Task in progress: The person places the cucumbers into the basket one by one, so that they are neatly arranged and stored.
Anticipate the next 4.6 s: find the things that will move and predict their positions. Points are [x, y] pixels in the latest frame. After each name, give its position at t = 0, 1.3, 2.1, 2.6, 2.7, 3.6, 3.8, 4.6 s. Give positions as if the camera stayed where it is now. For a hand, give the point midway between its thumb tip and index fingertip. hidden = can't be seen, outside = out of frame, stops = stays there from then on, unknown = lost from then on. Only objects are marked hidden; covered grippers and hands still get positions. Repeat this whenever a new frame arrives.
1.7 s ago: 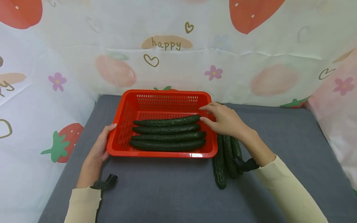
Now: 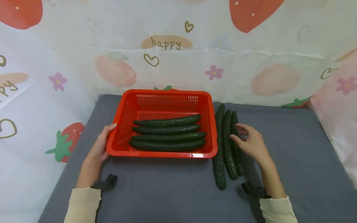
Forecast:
short dark green cucumber: [235, 144] [235, 142] [239, 145] [243, 146] [243, 146] [246, 130] [239, 125] [206, 106]
right hand: [228, 129] [229, 137] [231, 141] [235, 141] [235, 141] [239, 129] [232, 124] [207, 112]

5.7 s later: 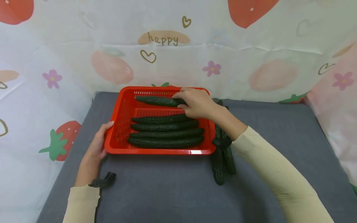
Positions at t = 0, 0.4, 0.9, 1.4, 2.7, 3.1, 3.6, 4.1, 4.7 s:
short dark green cucumber: [170, 102] [159, 99] [165, 110] stops
right hand: [174, 104] [164, 100] [173, 102] [188, 105] [217, 113] [219, 119] [221, 127] stops

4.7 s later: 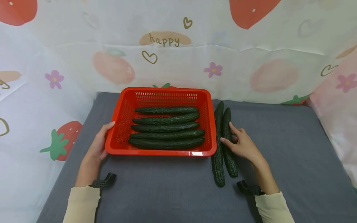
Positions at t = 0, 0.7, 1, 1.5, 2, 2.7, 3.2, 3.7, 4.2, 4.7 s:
medium dark green cucumber: [227, 142] [230, 144] [232, 144] [236, 143] [241, 136] [229, 115] [206, 102] [183, 100] [171, 103] [168, 112]
right hand: [220, 129] [224, 130] [225, 133] [229, 134] [232, 128] [223, 116] [206, 106] [186, 104] [173, 104] [165, 98]

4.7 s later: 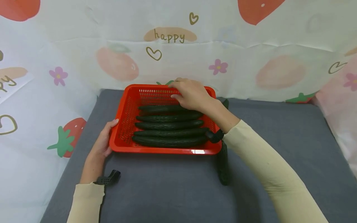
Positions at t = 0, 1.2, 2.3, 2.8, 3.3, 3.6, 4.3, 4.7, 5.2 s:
long dark green cucumber: [223, 146] [223, 146] [223, 146] [223, 146] [223, 146] [223, 146] [226, 143] [229, 143] [230, 143]
right hand: [169, 96] [192, 104] [213, 112] [221, 116] [221, 125] [219, 128] [218, 132] [223, 132] [223, 132]

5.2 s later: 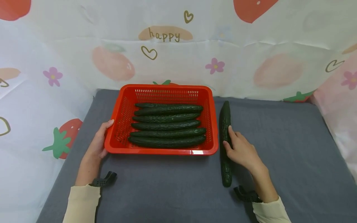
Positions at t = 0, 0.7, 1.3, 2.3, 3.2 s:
long dark green cucumber: [225, 144] [227, 144] [229, 144] [234, 124] hidden
right hand: [220, 132] [222, 133] [225, 133] [227, 120] unknown

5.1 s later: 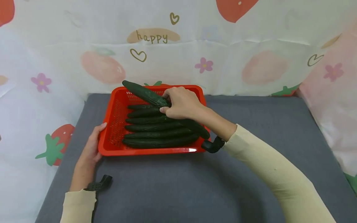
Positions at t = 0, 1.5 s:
long dark green cucumber: [168, 108] [157, 130]

